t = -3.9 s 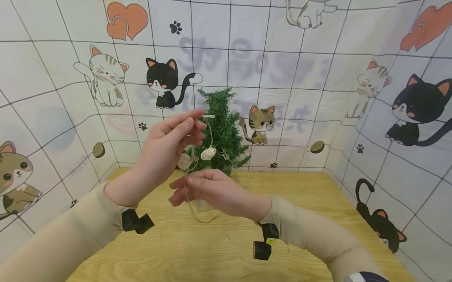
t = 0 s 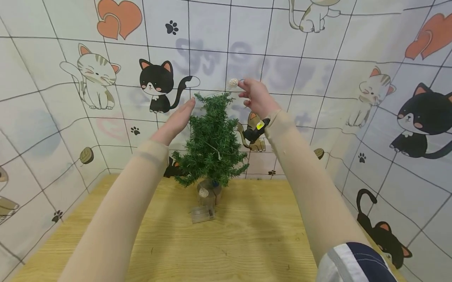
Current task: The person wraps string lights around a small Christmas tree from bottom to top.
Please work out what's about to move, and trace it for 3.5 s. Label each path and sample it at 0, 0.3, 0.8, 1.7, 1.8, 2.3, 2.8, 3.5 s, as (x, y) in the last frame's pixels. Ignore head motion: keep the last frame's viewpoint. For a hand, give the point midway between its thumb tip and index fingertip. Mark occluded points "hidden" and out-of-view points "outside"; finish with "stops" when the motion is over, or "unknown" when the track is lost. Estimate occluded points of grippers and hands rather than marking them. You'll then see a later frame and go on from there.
string lights with white woven balls: (232, 83) (240, 95) (245, 117) (217, 131) (215, 131) (200, 126) (204, 119) (208, 116)
left hand: (196, 98) (198, 100) (190, 98) (232, 107) (229, 107) (206, 104) (198, 104) (206, 98)
right hand: (247, 80) (252, 92) (258, 107) (225, 112) (223, 110) (226, 103) (223, 92) (234, 97)

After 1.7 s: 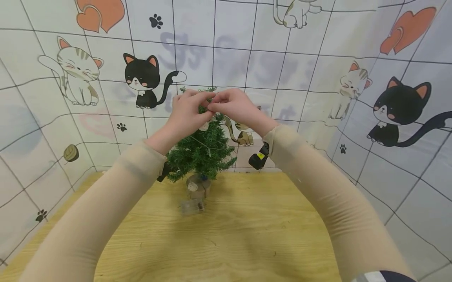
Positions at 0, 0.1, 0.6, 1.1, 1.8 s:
string lights with white woven balls: (204, 126) (202, 126) (187, 121) (191, 114) (195, 112)
left hand: (218, 102) (216, 102) (192, 99) (184, 99) (192, 93)
right hand: (211, 107) (210, 105) (212, 98) (209, 87) (220, 92)

